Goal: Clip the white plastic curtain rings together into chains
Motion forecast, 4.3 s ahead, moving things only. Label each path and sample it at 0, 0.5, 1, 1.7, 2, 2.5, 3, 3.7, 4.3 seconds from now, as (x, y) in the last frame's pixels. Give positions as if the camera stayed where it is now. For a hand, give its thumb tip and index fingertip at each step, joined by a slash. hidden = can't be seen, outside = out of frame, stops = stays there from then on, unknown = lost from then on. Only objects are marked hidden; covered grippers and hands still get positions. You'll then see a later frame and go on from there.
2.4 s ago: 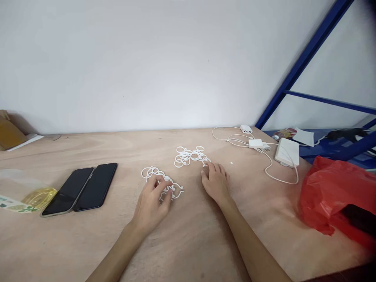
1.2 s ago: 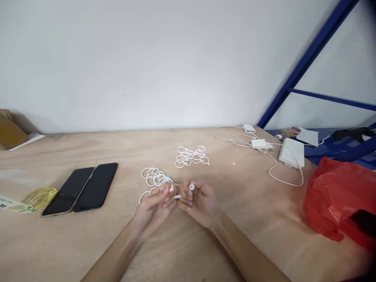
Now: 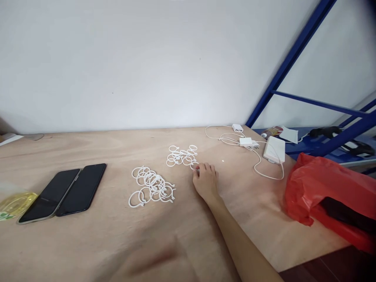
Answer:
white plastic curtain ring: (194, 166) (196, 166) (197, 166) (169, 186) (169, 189) (169, 187) hidden hidden hidden
white plastic curtain ring: hidden hidden hidden (187, 161) (187, 161) (187, 161) (189, 162) (167, 183) (165, 194)
right hand: (196, 171)/(196, 170) (198, 171)/(195, 169) (196, 167)/(193, 167) (176, 181)/(173, 180) (175, 183)/(174, 190) (175, 177)/(177, 187) (185, 173)/(187, 166) (169, 181)/(172, 185) (169, 189)/(174, 197)

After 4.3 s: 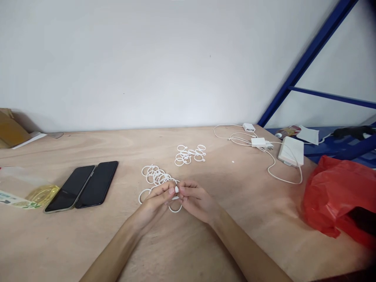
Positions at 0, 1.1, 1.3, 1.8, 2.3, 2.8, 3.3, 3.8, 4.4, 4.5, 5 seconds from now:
white plastic curtain ring: (199, 157) (198, 159) (201, 173) (183, 178) stops
white plastic curtain ring: hidden hidden hidden (187, 161) (185, 175) (174, 186) (169, 187) hidden hidden hidden hidden
white plastic curtain ring: hidden hidden hidden hidden hidden (177, 161) (177, 161) (178, 162) (176, 164) (176, 165) (171, 183)
left hand: (177, 187)/(174, 198) (167, 185)/(173, 181) (165, 183)/(171, 181) (165, 183)/(170, 181) (167, 178)/(172, 178) (172, 181)/(169, 186) (161, 178)/(156, 189) (166, 186)/(169, 185) (166, 183)/(170, 181) (165, 182)/(169, 181) (168, 178)/(172, 187)
right hand: (180, 189)/(185, 196) (200, 163)/(198, 160) (205, 169)/(205, 168) (187, 163)/(185, 162) (181, 172)/(182, 178) (175, 185)/(177, 191) (177, 189)/(179, 193) (183, 167)/(178, 162) (178, 167)/(176, 167) (177, 165)/(175, 168) (175, 172)/(173, 187)

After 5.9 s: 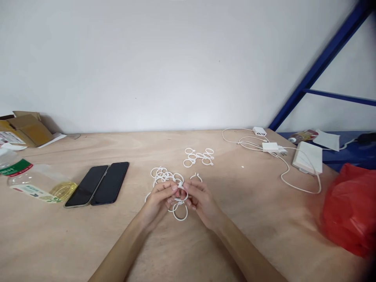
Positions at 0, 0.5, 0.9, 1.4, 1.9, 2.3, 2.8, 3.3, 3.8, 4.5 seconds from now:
white plastic curtain ring: (180, 193) (180, 189) (175, 181) hidden hidden hidden hidden hidden hidden hidden
white plastic curtain ring: (188, 163) (188, 163) (188, 163) (183, 161) (178, 181) (179, 187) (179, 190) hidden hidden hidden
white plastic curtain ring: (207, 161) (207, 161) (207, 161) (207, 161) (207, 161) (207, 161) (207, 161) (207, 161) (210, 167) (180, 189)
left hand: (179, 185)/(178, 196) (174, 182)/(170, 194) (178, 184)/(179, 191) (177, 187)/(181, 186) (174, 178)/(178, 182) (178, 183)/(177, 192) (174, 180)/(170, 190) (182, 192)/(185, 192) (181, 190)/(184, 190) (179, 182)/(178, 182)
right hand: (183, 184)/(185, 195) (187, 180)/(190, 189) (187, 173)/(187, 176) (183, 166)/(182, 166) (183, 179)/(180, 186) (183, 182)/(185, 191) (188, 182)/(193, 194) (211, 169)/(210, 161) (209, 167)/(207, 168) (186, 178)/(182, 187)

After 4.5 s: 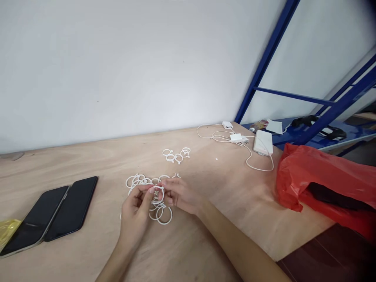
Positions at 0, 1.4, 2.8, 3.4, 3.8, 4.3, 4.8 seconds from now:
white plastic curtain ring: (178, 157) (178, 158) (153, 188) hidden hidden hidden hidden
white plastic curtain ring: hidden hidden hidden (176, 161) (170, 159) (156, 188) (156, 194)
left hand: (155, 188)/(155, 187) (157, 200)/(165, 192) (143, 185)/(140, 198) (151, 190)/(157, 183) (152, 191)/(157, 183) (154, 187)/(157, 188) (155, 188)/(157, 195)
right hand: (161, 182)/(159, 192) (183, 167)/(180, 158) (160, 183)/(164, 188) (176, 164)/(173, 159) (168, 160)/(166, 159) (159, 188)/(161, 190) (158, 187)/(163, 196)

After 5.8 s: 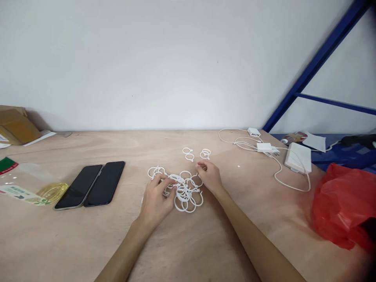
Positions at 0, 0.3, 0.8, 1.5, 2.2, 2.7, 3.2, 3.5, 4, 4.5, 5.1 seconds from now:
white plastic curtain ring: (189, 157) (189, 157) (184, 181) (181, 186) hidden hidden hidden hidden hidden hidden hidden
white plastic curtain ring: (204, 155) (204, 155) (204, 155) (204, 155) (204, 155) (203, 159) (179, 187) (176, 185) (175, 186) (179, 183) hidden
left hand: (174, 185)/(177, 184) (172, 184)/(177, 183) (179, 184)/(183, 190) (174, 182)/(169, 188) (175, 185)/(177, 185) (175, 184)/(178, 179) (176, 178)/(178, 187) (173, 175)/(173, 186) (174, 180)/(170, 187) (172, 177)/(172, 185) (173, 184)/(177, 181)
right hand: (198, 164)/(197, 163) (193, 160)/(192, 161) (184, 179)/(183, 179) (187, 177)/(192, 189) (205, 164)/(207, 156) (200, 160)/(199, 162) (182, 178)/(180, 185) (179, 181)/(177, 190) (180, 180)/(184, 189) (186, 173)/(184, 178) (208, 158)/(206, 156)

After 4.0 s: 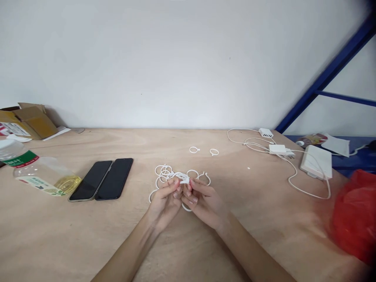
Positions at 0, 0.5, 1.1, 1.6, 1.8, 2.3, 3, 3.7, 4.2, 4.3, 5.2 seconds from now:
white plastic curtain ring: (214, 152) (214, 152) (217, 154) (187, 183) (188, 186) (190, 189) (189, 188) hidden hidden hidden hidden
white plastic curtain ring: (194, 150) (194, 150) (194, 150) (194, 150) (194, 150) (194, 150) (194, 150) (195, 153) (192, 172) (190, 177) (187, 190)
left hand: (183, 180)/(178, 186) (181, 177)/(181, 184) (181, 183)/(185, 181) (183, 180)/(186, 179) (190, 185)/(189, 188) (191, 181)/(184, 195) (185, 178)/(183, 189) (177, 180)/(181, 178) (179, 178)/(182, 172) (181, 179)/(185, 174) (185, 180)/(182, 195)
right hand: (189, 180)/(193, 190) (196, 173)/(193, 178) (216, 159)/(214, 157) (191, 178)/(192, 186) (193, 180)/(193, 190) (192, 182)/(194, 195) (196, 179)/(195, 190) (196, 156)/(193, 156) (193, 180)/(194, 181) (190, 185)/(194, 185) (194, 181)/(192, 195)

